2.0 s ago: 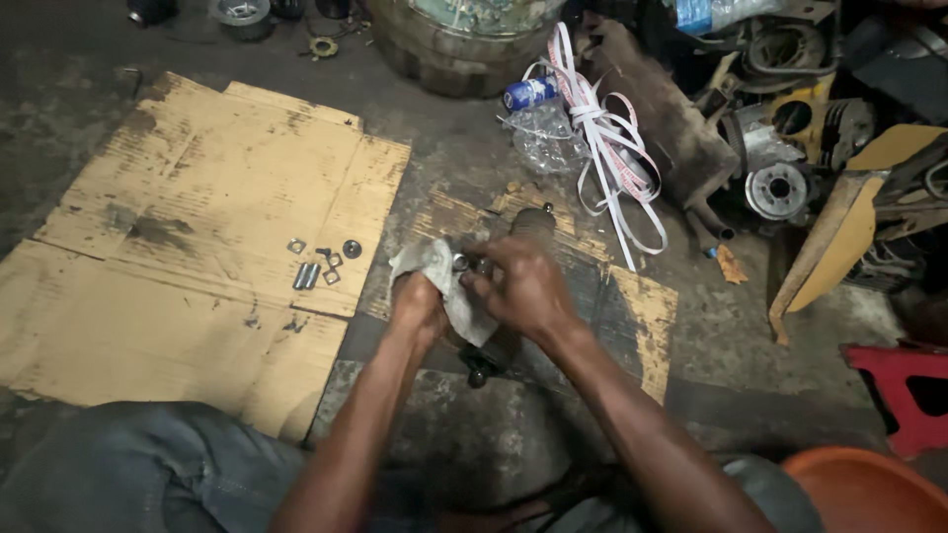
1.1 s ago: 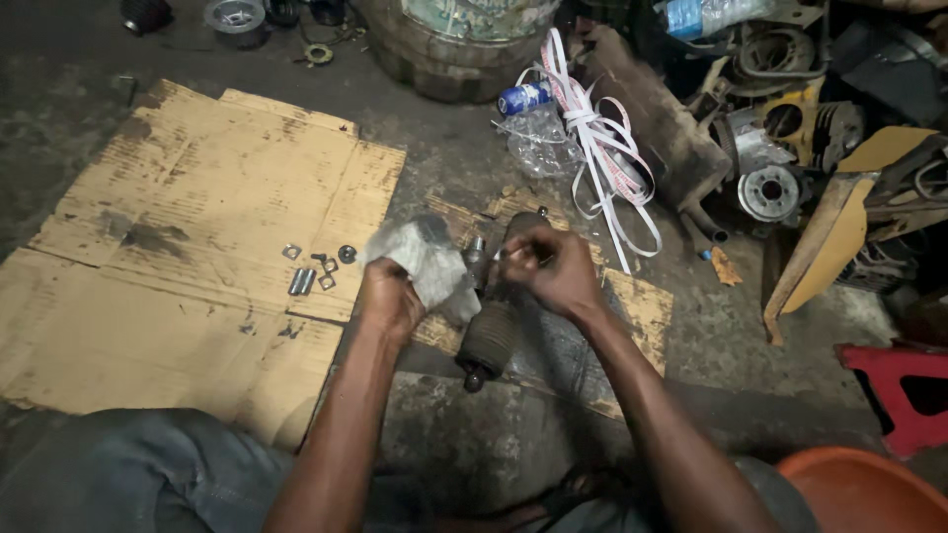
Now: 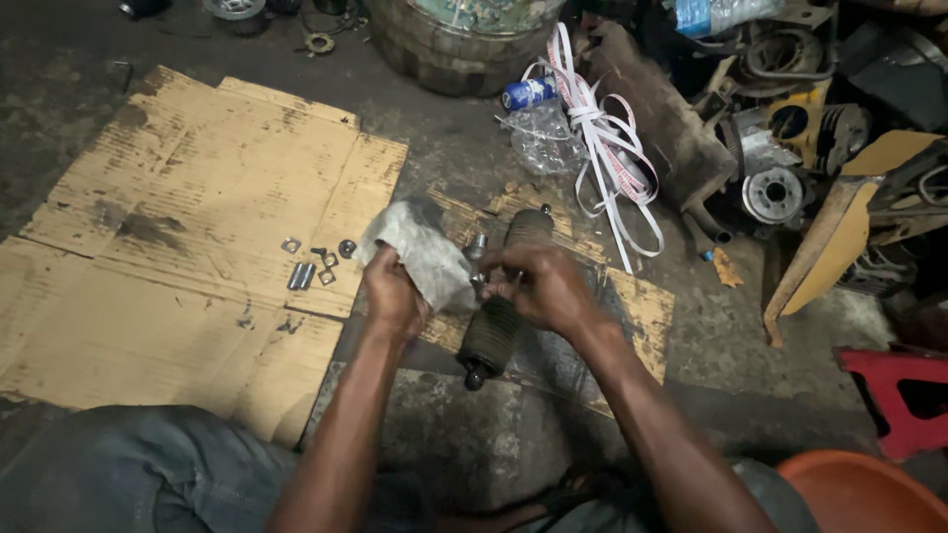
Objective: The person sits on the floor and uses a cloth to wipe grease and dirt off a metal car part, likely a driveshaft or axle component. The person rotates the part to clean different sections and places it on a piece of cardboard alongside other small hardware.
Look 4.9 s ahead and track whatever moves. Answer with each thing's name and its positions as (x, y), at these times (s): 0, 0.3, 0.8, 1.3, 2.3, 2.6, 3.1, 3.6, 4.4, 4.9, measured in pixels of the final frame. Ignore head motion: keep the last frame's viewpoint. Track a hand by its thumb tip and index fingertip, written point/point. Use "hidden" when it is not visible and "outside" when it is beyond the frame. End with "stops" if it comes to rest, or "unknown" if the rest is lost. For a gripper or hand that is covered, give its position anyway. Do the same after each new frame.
grease-stained white cloth: (422, 255) (435, 258) (446, 252) (427, 248) (424, 262) (408, 257) (428, 255) stops
small square metal block with hole: (480, 277) (487, 282) hidden hidden (465, 272) (456, 262) (473, 270) (489, 277) hidden hidden
left hand: (398, 243)/(427, 231) (424, 257)/(445, 248) (471, 289)/(484, 288) (376, 235)/(409, 212) (369, 233)/(406, 217) (356, 227)/(392, 205) (399, 248)/(421, 228) (405, 249)/(429, 237) (407, 266)/(432, 264) (364, 237)/(414, 223)
right hand: (486, 287)/(475, 267) (493, 291)/(492, 282) (495, 281)/(492, 292) (458, 315)/(469, 324) (507, 241)/(490, 231) (467, 288)/(461, 292) (505, 251)/(478, 257) (495, 280)/(488, 268) (492, 264)/(492, 262) (493, 281)/(484, 256)

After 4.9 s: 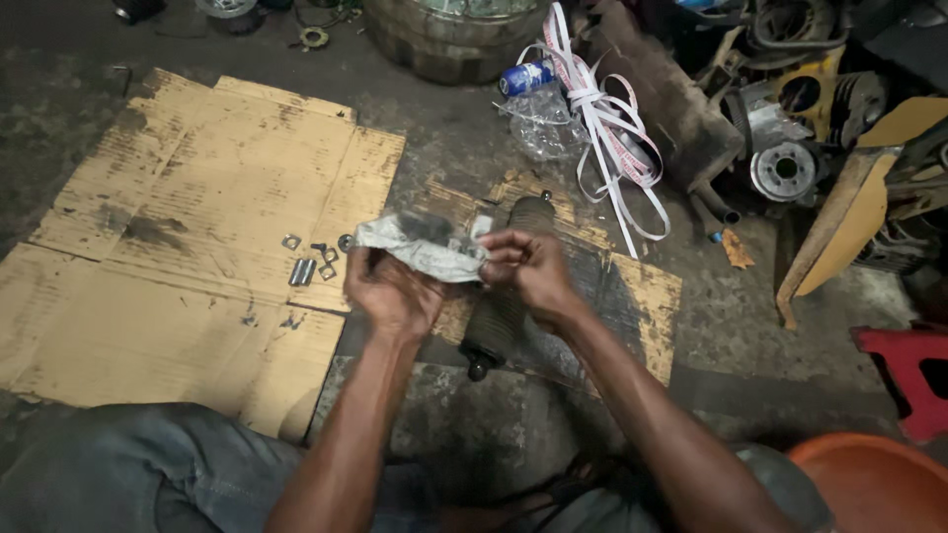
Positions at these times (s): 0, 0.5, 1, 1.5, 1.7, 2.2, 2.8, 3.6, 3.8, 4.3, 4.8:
grease-stained white cloth: (424, 246) (421, 247) (441, 276) (439, 248) (411, 244) (430, 254) (412, 248) (427, 253) (413, 248) (420, 258) (408, 251)
left hand: (356, 232)/(406, 215) (391, 256)/(414, 224) (431, 261)/(457, 262) (408, 245)/(442, 265) (361, 241)/(405, 251) (418, 251)/(442, 263) (337, 235)/(395, 251) (380, 233)/(417, 247) (348, 233)/(397, 256) (340, 231)/(396, 248) (353, 228)/(402, 227)
right hand: (490, 271)/(480, 247) (487, 276)/(473, 259) (523, 292)/(501, 281) (493, 279)/(498, 278) (489, 288)/(483, 280) (490, 263)/(486, 251) (497, 264)/(497, 255) (496, 267)/(497, 277) (490, 286)/(500, 283) (515, 274)/(515, 263) (493, 282)/(492, 253)

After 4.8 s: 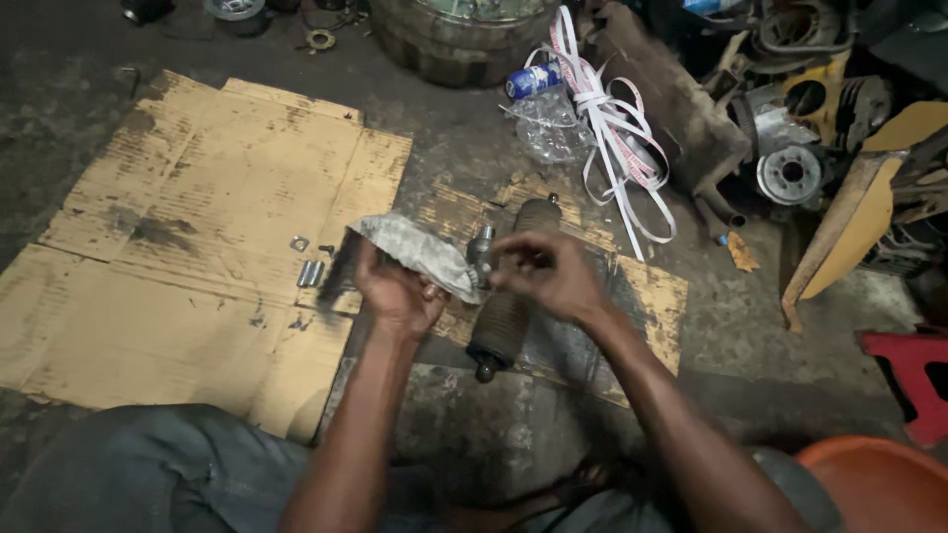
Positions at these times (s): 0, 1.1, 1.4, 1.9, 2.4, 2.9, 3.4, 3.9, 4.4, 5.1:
grease-stained white cloth: (415, 252) (304, 211) (251, 193) (352, 232) (391, 251) (394, 262) (410, 264) (402, 254) (429, 264) (436, 275)
small square metal block with hole: hidden hidden (383, 264) hidden hidden hidden hidden hidden hidden (364, 269)
driveshaft with two rubber boots: (518, 287) (518, 287) (518, 287) (518, 287) (539, 287) (568, 291) (633, 289) (635, 298) stops
crumpled clear plastic bag of grease: hidden hidden hidden hidden hidden hidden (497, 365) (471, 401) (476, 457) (476, 457)
small dark round metal cap: hidden hidden hidden hidden hidden (518, 300) (518, 300) (518, 300) (518, 300) (543, 292)
left hand: (360, 229)/(408, 228) (247, 175)/(273, 166) (176, 168)/(216, 142) (324, 199)/(353, 190) (353, 221)/(377, 209) (363, 231)/(388, 222) (375, 232)/(408, 220) (368, 223)/(395, 218) (406, 237)/(433, 235) (426, 241)/(440, 251)
right hand: (499, 283)/(498, 254) (469, 291)/(462, 281) (389, 273)/(393, 258) (512, 278)/(523, 270) (522, 282)/(531, 296) (566, 291)/(569, 298) (622, 294)/(633, 284) (495, 380)/(471, 370) (520, 305)/(521, 280) (545, 292)/(549, 278)

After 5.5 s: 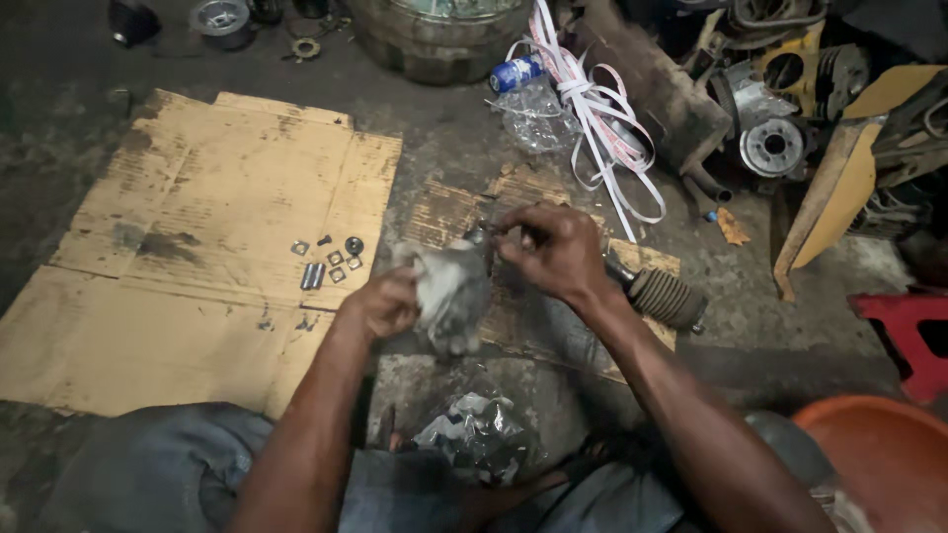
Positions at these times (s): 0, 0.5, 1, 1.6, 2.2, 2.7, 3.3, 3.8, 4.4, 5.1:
grease-stained white cloth: (447, 293) (419, 286) (443, 283) (453, 292) (452, 278) (461, 286) (460, 299) (458, 289) (466, 297) (459, 292)
left hand: (418, 296)/(451, 263) (428, 270)/(448, 252) (421, 250)/(442, 256) (452, 267)/(465, 265) (447, 256)/(467, 254) (446, 267)/(457, 252) (461, 271)/(476, 258) (463, 271)/(472, 256) (459, 278)/(479, 262) (459, 261)/(477, 259)
right hand: (504, 239)/(501, 225) (513, 226)/(518, 216) (509, 262)/(484, 252) (497, 276)/(496, 267) (506, 245)/(498, 233) (493, 258)/(490, 253) (475, 272)/(475, 250) (489, 256)/(482, 241) (487, 254)/(489, 252) (468, 270)/(475, 259)

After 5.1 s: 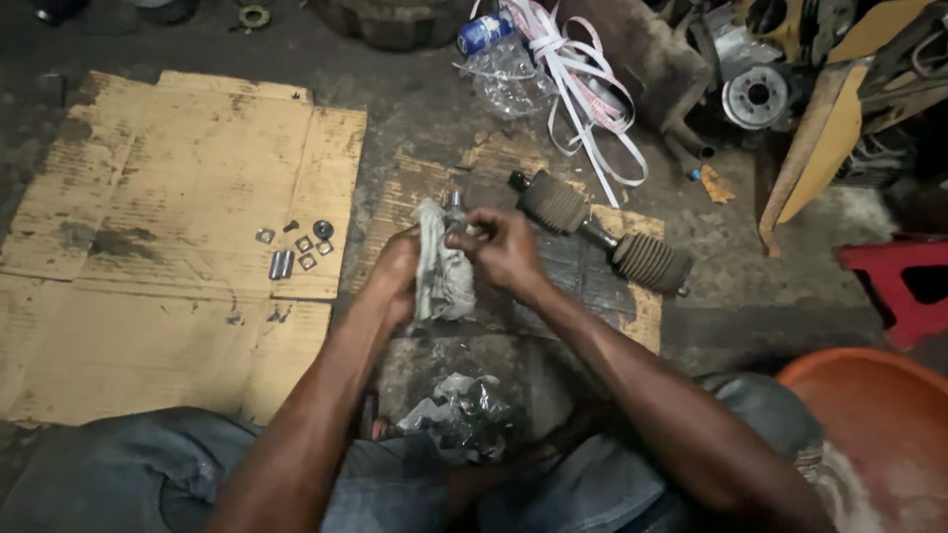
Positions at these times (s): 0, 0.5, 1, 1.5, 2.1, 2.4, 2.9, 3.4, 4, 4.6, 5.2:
grease-stained white cloth: (441, 266) (459, 283) (460, 261) (455, 269) (471, 268) (457, 272) (468, 271) (458, 268) (453, 260) (461, 276) (460, 282)
left hand: (438, 234)/(458, 231) (447, 235)/(472, 238) (445, 252)/(463, 234) (455, 245)/(461, 228) (455, 251)/(470, 234) (450, 242)/(463, 227) (461, 261)/(477, 228) (447, 255)/(467, 238) (434, 249)/(447, 233) (453, 240)/(473, 241) (453, 246)/(473, 242)
right hand: (449, 243)/(456, 231) (459, 253)/(455, 238) (494, 232)/(490, 203) (467, 254)/(471, 234) (476, 223)/(481, 209) (460, 255)/(463, 227) (474, 227)/(491, 224) (465, 237)/(492, 226) (491, 220)/(481, 214) (467, 233)/(474, 235) (470, 247)/(468, 242)

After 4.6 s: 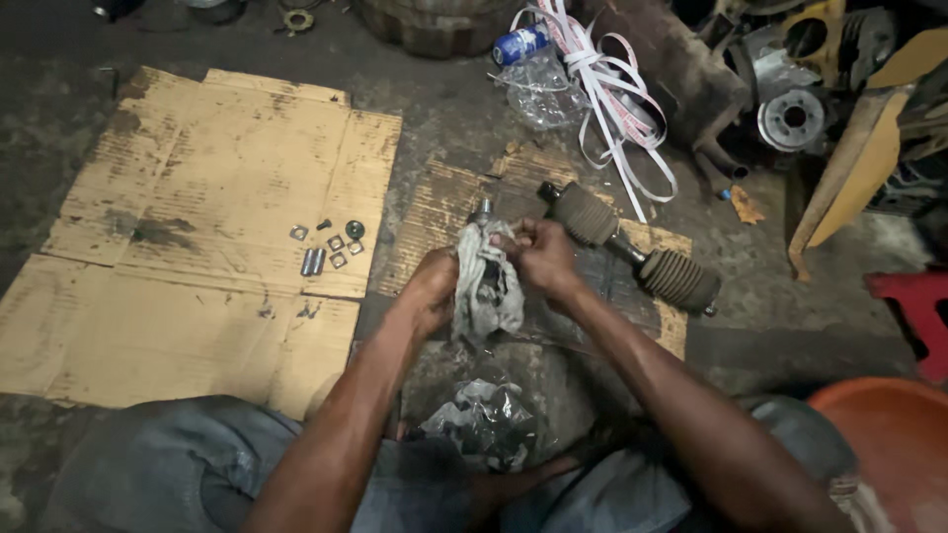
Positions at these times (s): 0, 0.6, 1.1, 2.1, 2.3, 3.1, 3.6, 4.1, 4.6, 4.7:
grease-stained white cloth: (486, 284) (484, 289) (479, 277) (466, 281) (466, 290) (456, 251) (460, 292) (437, 279) (362, 237) (362, 236)
small dark round metal cap: hidden hidden hidden (482, 261) (482, 258) (331, 235) (315, 234) (315, 234) hidden hidden
left hand: (480, 248)/(499, 250) (480, 254)/(499, 251) (467, 248)/(483, 252) (461, 251)/(483, 247) (460, 258)/(479, 251) (460, 250)/(472, 256) (454, 239)/(466, 249) (392, 253)/(430, 260) (311, 216)/(344, 198) (306, 217)/(341, 197)
right hand: (494, 241)/(500, 244) (496, 256)/(494, 251) (532, 236)/(525, 219) (478, 264)/(482, 254) (479, 260)/(483, 250) (334, 236)/(340, 230) (371, 207)/(370, 186) (558, 288)/(552, 275) (552, 275)/(552, 266) (550, 275)/(553, 267)

